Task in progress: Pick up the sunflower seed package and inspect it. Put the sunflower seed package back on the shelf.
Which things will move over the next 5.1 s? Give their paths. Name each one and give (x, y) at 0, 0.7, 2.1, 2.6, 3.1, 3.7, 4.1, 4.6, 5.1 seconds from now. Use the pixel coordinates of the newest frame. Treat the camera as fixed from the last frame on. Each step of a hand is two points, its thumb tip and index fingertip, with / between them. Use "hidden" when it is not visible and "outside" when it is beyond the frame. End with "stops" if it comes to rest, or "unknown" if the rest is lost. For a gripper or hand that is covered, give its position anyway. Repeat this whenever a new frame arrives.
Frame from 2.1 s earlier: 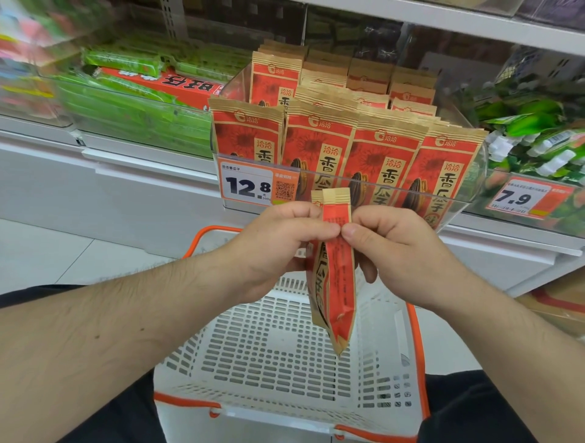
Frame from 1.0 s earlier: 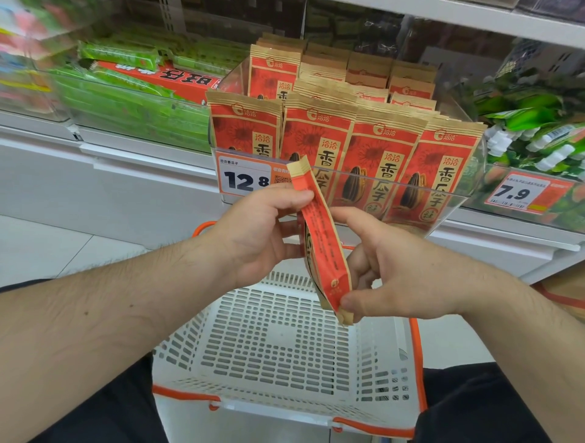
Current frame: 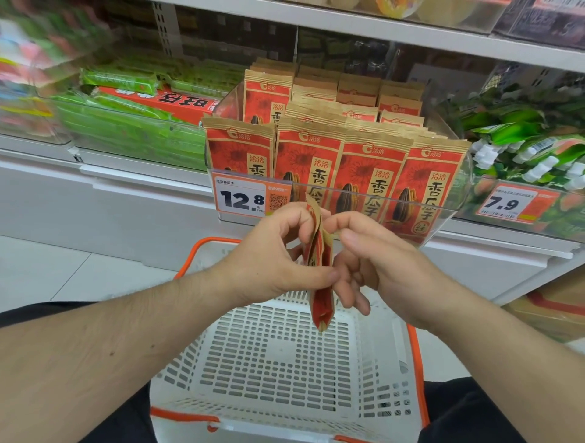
red and tan sunflower seed packet: (320, 265) (325, 255) (318, 309) (329, 292) (322, 287) (353, 140) outside (251, 96) (252, 121)
left hand: (337, 274)/(304, 242) (342, 293)/(315, 259) (354, 268)/(336, 271) (340, 316)/(347, 259) (295, 282)/(309, 272) (277, 160)/(274, 152) (232, 86)/(237, 121) (222, 104)/(232, 130) (222, 99)/(227, 129)
right hand: (333, 238)/(315, 236) (336, 228)/(322, 249) (318, 265)/(300, 311) (329, 254)/(308, 306) (315, 260)/(301, 293) (381, 150)/(369, 157) (330, 19)/(327, 26) (264, 103)/(269, 96) (262, 103)/(276, 101)

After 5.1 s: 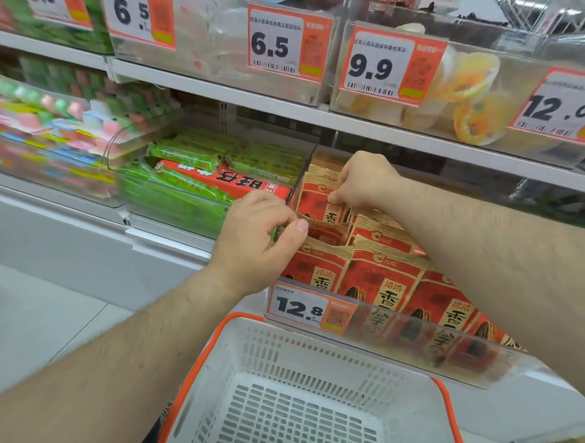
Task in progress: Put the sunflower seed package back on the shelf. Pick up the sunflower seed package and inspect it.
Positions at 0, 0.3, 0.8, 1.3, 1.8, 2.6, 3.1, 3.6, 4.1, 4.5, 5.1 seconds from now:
red and tan sunflower seed packet: (320, 201) (321, 203) (363, 146) (423, 303) (381, 417) (370, 418) (356, 391) (353, 384) (353, 396) (368, 442) outside
left hand: (299, 213)/(294, 234) (300, 217)/(304, 228) (295, 216)/(295, 227) (378, 215)/(380, 209) (367, 326)/(379, 340) (351, 335)/(358, 338) (334, 314)/(336, 312) (326, 311)/(331, 307) (330, 323)/(312, 326) (389, 377)/(353, 375) (401, 417)/(385, 408)
right hand: (322, 199)/(336, 197) (305, 189)/(324, 195) (424, 107)/(410, 115) (445, 180)/(456, 207) (400, 308)/(400, 340) (399, 368)/(378, 393) (386, 400)/(367, 412) outside/(357, 407) outside/(356, 411) (377, 432)/outside (397, 371)/(398, 404)

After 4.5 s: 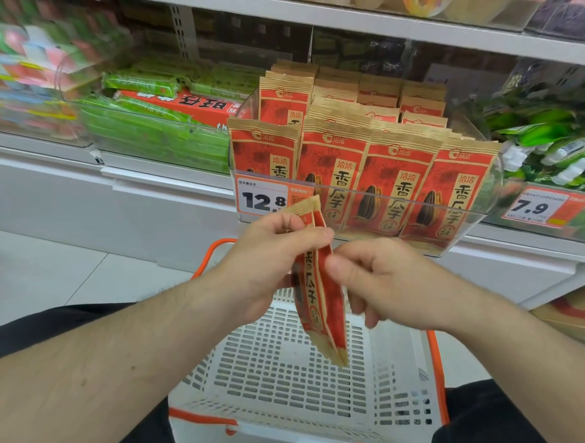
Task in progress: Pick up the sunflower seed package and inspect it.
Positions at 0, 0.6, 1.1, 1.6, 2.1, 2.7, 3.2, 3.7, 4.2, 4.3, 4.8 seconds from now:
red and tan sunflower seed packet: (318, 279) (333, 301) (329, 285) (326, 268) (320, 266) (331, 252) (333, 260) (322, 251) (319, 250) (318, 246) (315, 242)
left hand: (337, 233)/(306, 234) (343, 254)/(333, 255) (329, 235)/(329, 231) (318, 220)/(324, 216) (314, 213)/(330, 209) (311, 210)/(313, 218) (311, 213)/(310, 223) (297, 206)/(300, 212) (290, 204)/(297, 208) (287, 203)/(296, 206) (311, 199)/(293, 218)
right hand: (318, 259)/(331, 284) (346, 231)/(349, 258) (331, 268)/(329, 256) (338, 318)/(299, 228) (318, 322)/(314, 215) (309, 266)/(336, 226) (356, 208)/(343, 243) (343, 247)/(338, 277) (340, 280)/(320, 260) (338, 305)/(315, 254) (320, 310)/(307, 229)

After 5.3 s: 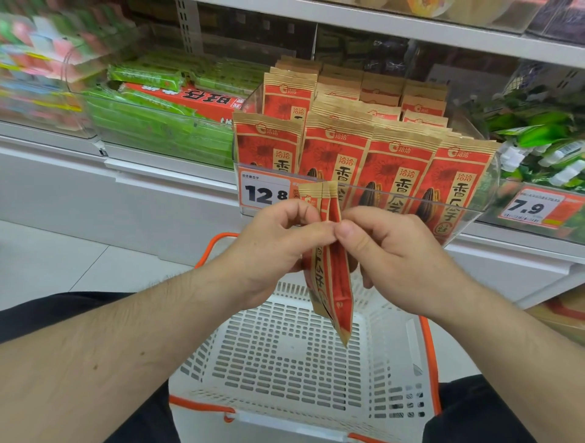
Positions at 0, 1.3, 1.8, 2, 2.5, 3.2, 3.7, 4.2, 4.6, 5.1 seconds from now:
red and tan sunflower seed packet: (328, 262) (320, 238) (324, 247) (322, 250) (335, 240) (338, 258) (331, 265) (330, 280) (324, 280) (315, 287)
left hand: (339, 232)/(319, 232) (311, 199)/(320, 197) (334, 215)/(300, 220) (331, 242)/(293, 223) (345, 280)/(325, 251) (349, 282)/(323, 251) (336, 242)/(336, 260) (325, 233)/(326, 270) (318, 236)/(327, 269) (315, 278)/(335, 281)
right hand: (337, 216)/(334, 248) (338, 295)/(302, 210) (323, 303)/(299, 221) (325, 288)/(302, 222) (343, 246)/(341, 253) (345, 212)/(329, 253) (314, 272)/(331, 272) (336, 277)/(320, 263) (354, 327)/(316, 255) (329, 291)/(336, 248)

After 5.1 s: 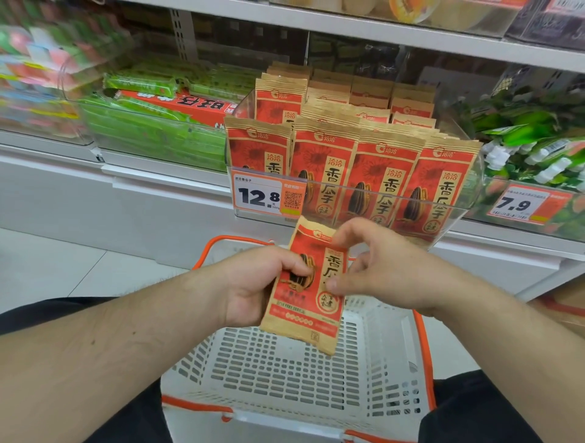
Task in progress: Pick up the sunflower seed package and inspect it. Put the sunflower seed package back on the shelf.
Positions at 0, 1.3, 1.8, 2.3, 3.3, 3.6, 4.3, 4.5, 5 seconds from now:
red and tan sunflower seed packet: (307, 285) (299, 59) (273, 107) (273, 119) hidden hidden hidden hidden hidden
red and tan sunflower seed packet: hidden hidden hidden hidden (288, 54) (304, 48) (320, 232) (317, 254) (316, 260)
left hand: (307, 276)/(327, 279) (250, 130)/(249, 123) (249, 138)/(238, 125) (246, 134)/(237, 124) (240, 136)/(234, 131) (226, 135)/(230, 113) (304, 177)/(315, 184) (300, 202)/(308, 212) (302, 209)/(313, 215)
right hand: (320, 288)/(327, 247) (323, 38)/(319, 45) (284, 83)/(282, 75) (284, 106)/(286, 93) outside/(317, 10) (365, 4)/(358, 9) (330, 166)/(337, 173) (331, 184)/(337, 204) (336, 212)/(331, 240)

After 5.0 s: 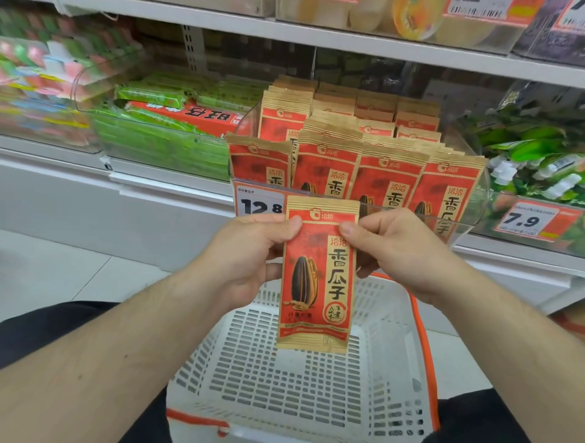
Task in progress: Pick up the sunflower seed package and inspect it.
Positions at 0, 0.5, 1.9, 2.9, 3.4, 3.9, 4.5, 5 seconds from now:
red and tan sunflower seed packet: (317, 274) (313, 272) (301, 256) (312, 290) (316, 297) (315, 291) (306, 268) (304, 257)
left hand: (303, 222)/(314, 229) (295, 219)/(304, 222) (277, 209)/(287, 212) (333, 253)/(310, 252) (329, 253)/(313, 257) (320, 246)/(305, 249) (302, 221)/(287, 230) (292, 211)/(296, 211)
right hand: (338, 226)/(333, 254) (329, 239)/(327, 265) (328, 297)/(319, 275) (326, 231)/(323, 272) (337, 232)/(333, 259) (323, 264)/(323, 260) (317, 312)/(300, 251) (315, 320)/(297, 235)

